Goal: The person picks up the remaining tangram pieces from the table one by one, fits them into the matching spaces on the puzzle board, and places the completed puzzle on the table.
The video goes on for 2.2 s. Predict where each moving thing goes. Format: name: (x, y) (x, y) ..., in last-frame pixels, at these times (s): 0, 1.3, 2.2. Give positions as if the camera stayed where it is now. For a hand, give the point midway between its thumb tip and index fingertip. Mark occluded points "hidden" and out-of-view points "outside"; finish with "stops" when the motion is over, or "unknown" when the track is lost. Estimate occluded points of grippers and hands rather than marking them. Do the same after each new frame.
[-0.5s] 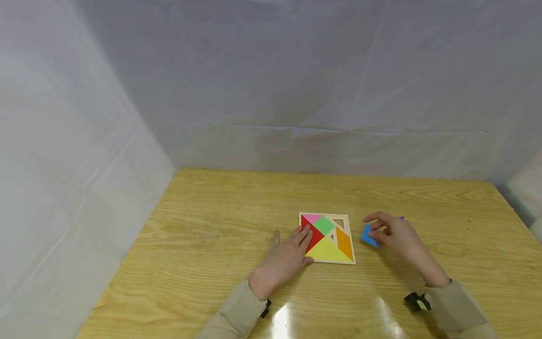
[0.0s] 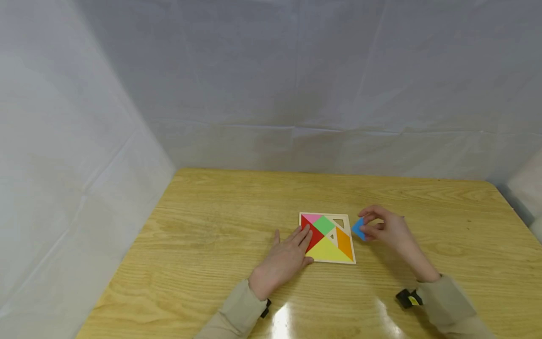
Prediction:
blue triangular tangram piece: (359, 230) (335, 235) (333, 236)
right hand: (351, 221) (329, 226) (327, 229)

